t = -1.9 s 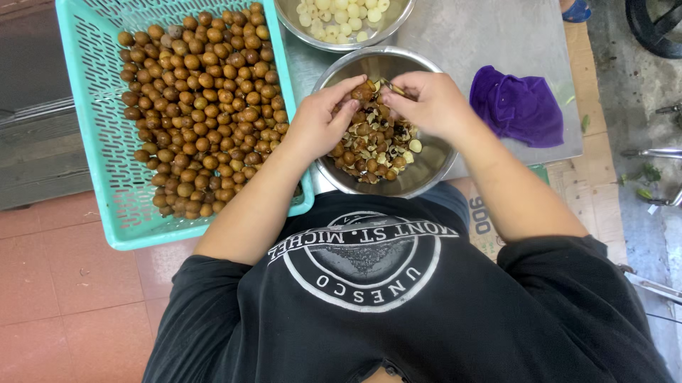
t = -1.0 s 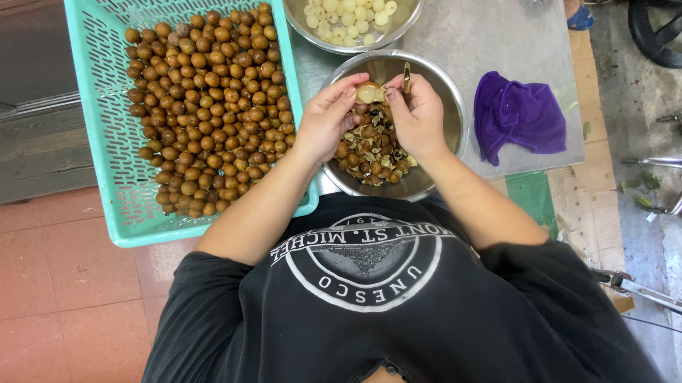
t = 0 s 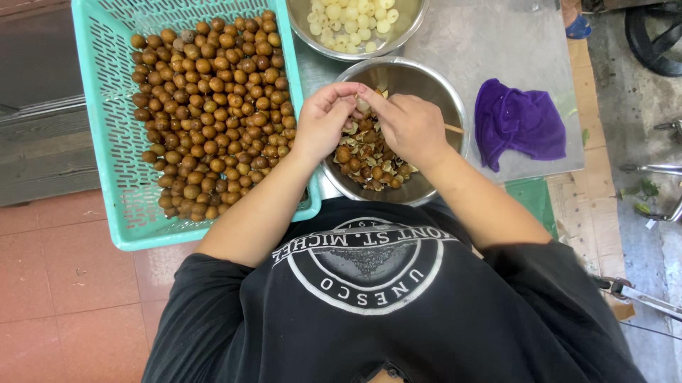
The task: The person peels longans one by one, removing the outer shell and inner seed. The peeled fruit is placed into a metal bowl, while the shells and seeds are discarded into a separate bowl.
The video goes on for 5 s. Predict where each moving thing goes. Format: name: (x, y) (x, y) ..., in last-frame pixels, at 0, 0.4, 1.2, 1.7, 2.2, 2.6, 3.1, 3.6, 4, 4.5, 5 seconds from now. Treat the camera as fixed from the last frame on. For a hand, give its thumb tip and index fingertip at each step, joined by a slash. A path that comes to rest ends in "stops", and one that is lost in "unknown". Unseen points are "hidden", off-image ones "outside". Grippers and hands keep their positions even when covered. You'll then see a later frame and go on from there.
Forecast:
wooden-handled pitting tool: (448, 128) (433, 110) (410, 82) (427, 99) (450, 121) (474, 144) (431, 129) (396, 117) (372, 108) (368, 107) (450, 147)
longan: hidden hidden hidden (212, 48) (329, 94) (356, 104) (356, 99) (360, 106) (357, 99) (353, 99) (353, 111)
left hand: (353, 100)/(362, 90) (360, 93)/(368, 84) (231, 62)/(236, 55) (211, 51)/(203, 44) (320, 92)/(333, 74) (348, 106)/(359, 94) (354, 103)/(356, 95) (354, 114)/(359, 100) (351, 110)/(356, 85) (353, 112)/(353, 87) (350, 107)/(358, 108)
right hand: (381, 112)/(363, 90) (380, 106)/(376, 86) (410, 93)/(412, 42) (399, 131)/(388, 121) (368, 121)/(356, 83) (376, 125)/(360, 94) (367, 109)/(359, 86) (387, 112)/(387, 90) (378, 115)/(374, 109) (374, 111)/(372, 106) (367, 123)/(373, 117)

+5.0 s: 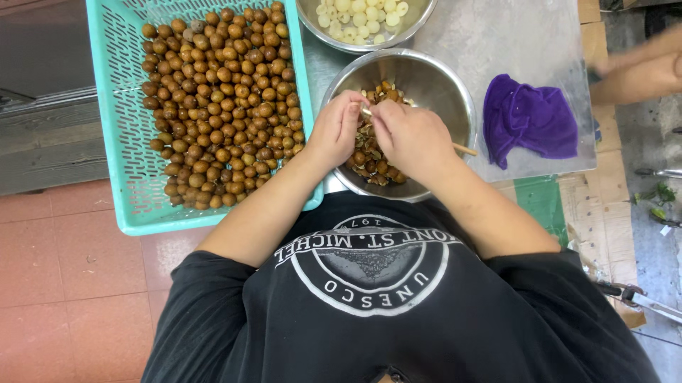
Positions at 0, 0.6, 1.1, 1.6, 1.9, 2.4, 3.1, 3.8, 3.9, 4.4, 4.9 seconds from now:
wooden-handled pitting tool: (458, 147) (468, 126) (472, 131) (430, 111) (408, 100) (384, 96) (400, 88) (400, 79) (397, 79) (392, 83) (392, 86)
longan: (360, 109) (366, 102) (368, 101) (360, 108) (373, 103) (375, 105) (374, 100) (368, 95) (370, 95) (361, 106) (364, 100)
left hand: (357, 104)/(365, 105) (361, 100)/(364, 100) (365, 103)/(364, 121) (352, 88)/(358, 127) (364, 116)/(371, 96) (366, 112)/(374, 92) (364, 107)/(367, 86) (367, 104)/(366, 79) (368, 103)/(369, 77) (366, 107)/(370, 94) (372, 106)/(371, 93)
right hand: (374, 121)/(380, 114) (378, 112)/(389, 110) (382, 120)/(385, 114) (385, 112)/(379, 124) (398, 107)/(398, 111) (384, 103)/(384, 91) (386, 98)/(387, 94) (383, 94)/(380, 91) (383, 93)/(380, 90) (379, 100)/(380, 102) (382, 100)/(384, 102)

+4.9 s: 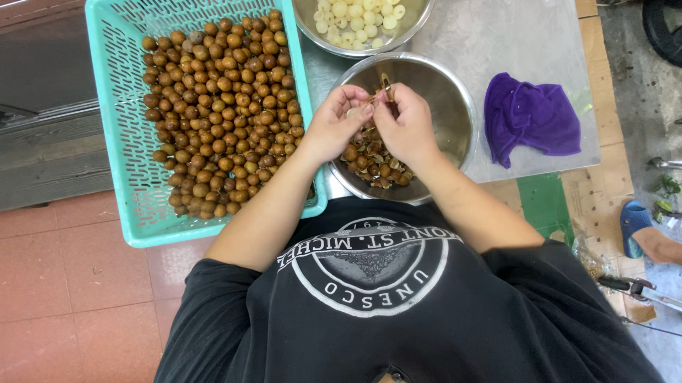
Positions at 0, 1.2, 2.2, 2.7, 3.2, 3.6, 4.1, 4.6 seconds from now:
wooden-handled pitting tool: (388, 90) (411, 108) (378, 90) (378, 97) (401, 114) (385, 90) (527, 85) (524, 122)
purple cloth: (531, 117) (531, 117) (531, 117) (531, 117) (531, 117) (531, 117) (531, 117) (513, 126)
left hand: (368, 110)/(368, 97) (363, 121)/(366, 82) (358, 116)/(364, 95) (362, 116)/(364, 97) (363, 124)/(362, 118) (359, 115)/(370, 93) (340, 3)/(345, 14) unknown
right hand: (378, 104)/(380, 106) (372, 124)/(364, 111) (369, 105)/(376, 105) (368, 113)/(374, 105) (364, 123)/(360, 111) (376, 99)/(380, 98) (493, 92)/(508, 99) (504, 119)/(518, 133)

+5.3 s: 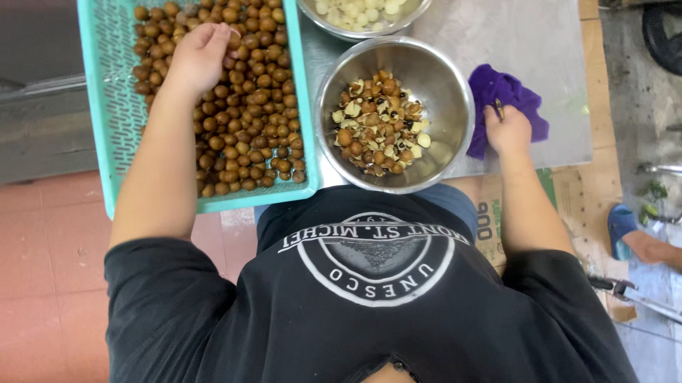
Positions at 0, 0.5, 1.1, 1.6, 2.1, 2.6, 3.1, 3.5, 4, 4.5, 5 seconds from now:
wooden-handled pitting tool: (500, 110) (553, 75) hidden hidden (467, 129) (398, 92) (398, 96) (398, 99) (392, 90) (386, 88) (469, 128)
longan: (231, 38) (358, 66) (370, 81) (375, 85) (375, 87) (380, 90) (381, 123) (375, 86) (377, 81) (373, 82) (361, 98)
left hand: (231, 29)/(238, 33) (347, 61)/(361, 49) (362, 86)/(373, 65) (365, 84)/(380, 78) (370, 86)/(382, 84) (371, 95)/(382, 90) (377, 113)/(386, 123) (370, 86)/(378, 78) (372, 91)/(378, 64) (373, 95)/(374, 69) (363, 71)/(368, 101)
right hand: (485, 107)/(498, 117) (556, 70)/(564, 60) (500, 71)/(506, 44) (392, 108)/(383, 67) (387, 99)/(377, 74) (407, 105)/(401, 76) (404, 93)/(391, 73) (401, 110)/(404, 92) (402, 100)/(400, 91) (392, 97)/(391, 88) (381, 109)/(383, 101)

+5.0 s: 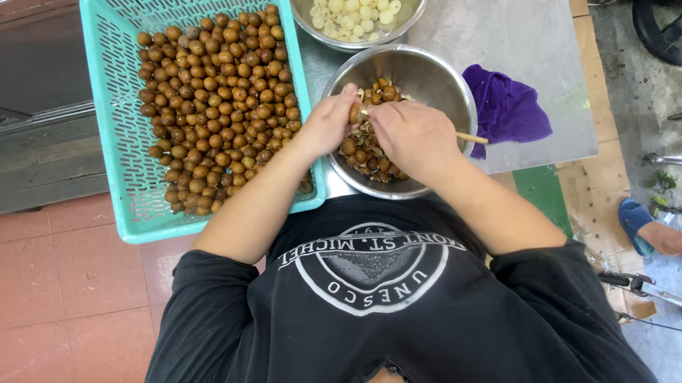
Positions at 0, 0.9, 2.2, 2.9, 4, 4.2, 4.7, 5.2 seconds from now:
wooden-handled pitting tool: (462, 136) hidden (392, 97) hidden hidden hidden hidden (475, 133)
longan: (356, 112) (356, 114) (378, 103) (373, 94) outside hidden hidden hidden
longan: hidden hidden hidden hidden hidden hidden (311, 70) (354, 101)
left hand: (356, 86)/(364, 113) (349, 90)/(358, 124) (370, 111)/(377, 91) (369, 105)/(368, 83) (328, 91)/(327, 80) (271, 113)/(255, 97) (315, 81)/(312, 61) (353, 104)/(365, 87)
right hand: (375, 123)/(376, 115) (374, 121)/(370, 127) (388, 98)/(388, 92) (389, 116)/(378, 84) (426, 32)/(424, 2) (423, 53)/(420, 21) (389, 115)/(375, 96) (380, 120)/(359, 88)

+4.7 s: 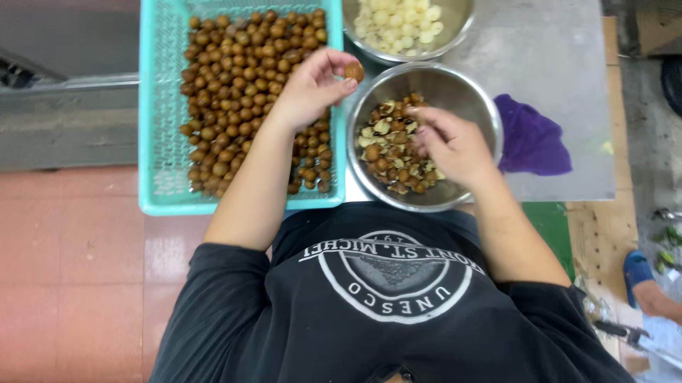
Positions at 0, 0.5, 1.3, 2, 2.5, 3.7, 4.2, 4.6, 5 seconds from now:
wooden-handled pitting tool: hidden (512, 158) (453, 132) (414, 115) (497, 171) (503, 154) (459, 144) (429, 137) (455, 130)
longan: (353, 72) (392, 109) (407, 132) (403, 105) (396, 120) (400, 121) (393, 137) (402, 117) (407, 118)
left hand: (355, 83)/(355, 63) (390, 111)/(404, 97) (401, 142)/(416, 130) (398, 119)/(405, 91) (394, 118)/(400, 117) (403, 115)/(397, 122) (392, 117)/(387, 146) (398, 115)/(399, 112) (406, 125)/(416, 104)
right hand: (424, 127)/(413, 107) (417, 131)/(403, 97) (429, 113)/(422, 96) (422, 124)/(419, 119) (415, 133)/(419, 126) (413, 134)/(423, 133) (409, 143)/(403, 153) (429, 142)/(424, 147) (418, 122)/(418, 110)

